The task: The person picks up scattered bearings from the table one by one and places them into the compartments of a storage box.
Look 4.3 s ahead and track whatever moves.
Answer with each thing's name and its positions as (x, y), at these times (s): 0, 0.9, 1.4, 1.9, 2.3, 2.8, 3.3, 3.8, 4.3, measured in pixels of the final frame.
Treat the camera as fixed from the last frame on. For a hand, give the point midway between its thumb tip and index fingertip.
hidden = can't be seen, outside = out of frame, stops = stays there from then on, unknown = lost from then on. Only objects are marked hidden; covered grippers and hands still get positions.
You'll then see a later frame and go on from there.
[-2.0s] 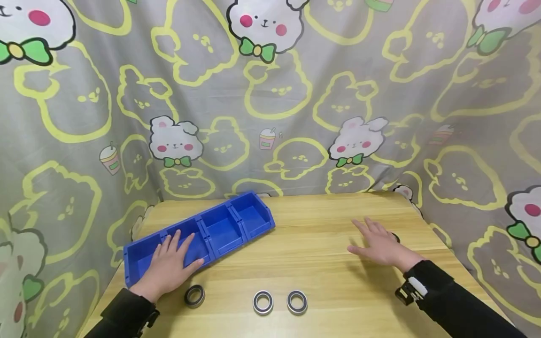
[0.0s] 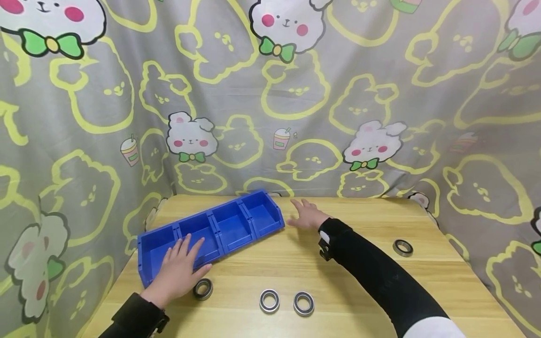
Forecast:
blue four-compartment storage box: (212, 236) (213, 236) (212, 236) (218, 231) (235, 227) (258, 224) (280, 229) (290, 233) (297, 236)
right hand: (295, 210) (281, 205) (281, 210) (288, 212) (305, 211) (329, 212) (354, 222) (368, 233) (376, 239)

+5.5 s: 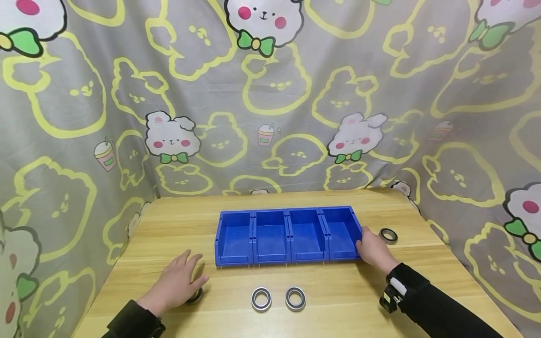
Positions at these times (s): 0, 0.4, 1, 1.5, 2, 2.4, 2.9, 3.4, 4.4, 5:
metal ring bearing: (194, 294) (194, 294) (194, 294) (194, 294) (194, 294) (194, 290) (194, 290) (194, 290) (197, 289) (196, 270)
left hand: (210, 267) (209, 270) (210, 273) (211, 278) (208, 284) (206, 289) (206, 293) (205, 293) (207, 295) (206, 273)

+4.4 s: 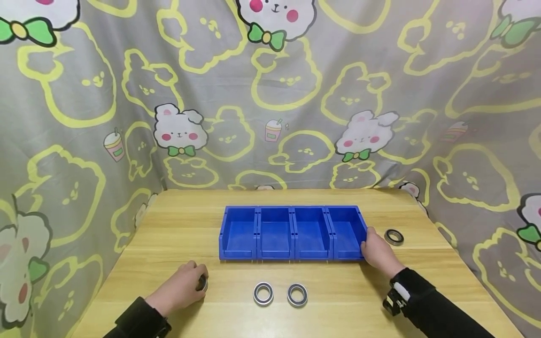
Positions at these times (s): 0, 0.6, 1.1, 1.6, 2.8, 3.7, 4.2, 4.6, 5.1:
metal ring bearing: (201, 282) (200, 263) (212, 240) (234, 223) hidden hidden hidden (245, 234) (245, 234)
left hand: (211, 288) (210, 267) (221, 243) (244, 226) (256, 230) (257, 231) (256, 229) (253, 227) (257, 240)

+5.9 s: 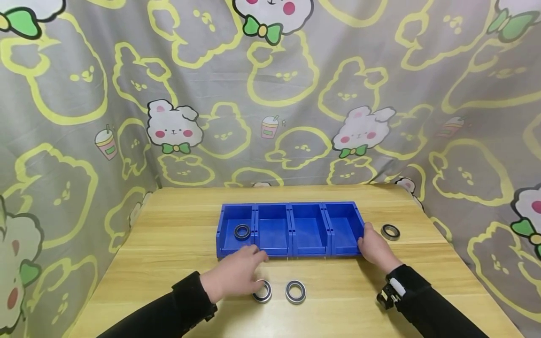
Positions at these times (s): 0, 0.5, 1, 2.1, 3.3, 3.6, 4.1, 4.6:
metal ring bearing: (262, 291) (262, 291) (265, 291) (266, 292) (274, 234) (274, 226) (280, 229) hidden
left hand: (271, 274) (276, 293) (274, 299) (274, 300) (282, 240) (283, 232) stops

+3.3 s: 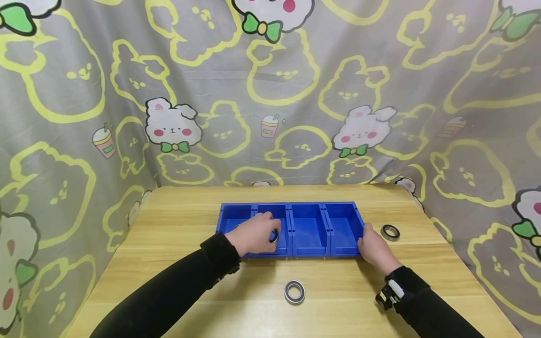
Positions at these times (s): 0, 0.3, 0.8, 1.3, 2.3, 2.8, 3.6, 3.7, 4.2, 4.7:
left hand: (282, 241) (282, 232) (286, 232) (285, 232) (286, 231) (288, 231) (248, 211) (241, 211) (227, 219) (226, 222)

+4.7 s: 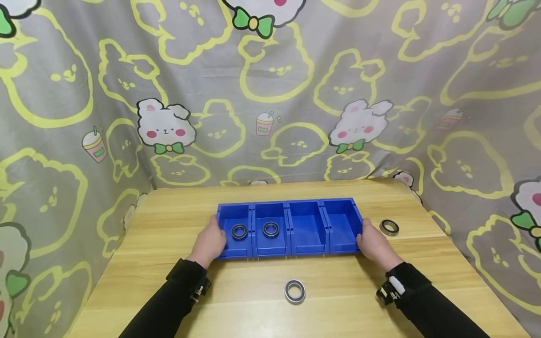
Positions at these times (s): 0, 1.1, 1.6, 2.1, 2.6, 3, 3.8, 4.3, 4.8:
metal ring bearing: (390, 227) (390, 227) (386, 226) (384, 224) (384, 223) (377, 202) (308, 214) (300, 226) (297, 227)
right hand: (368, 229) (386, 218) (389, 224) (387, 226) (388, 224) (379, 206) (310, 216) (303, 225) (303, 226)

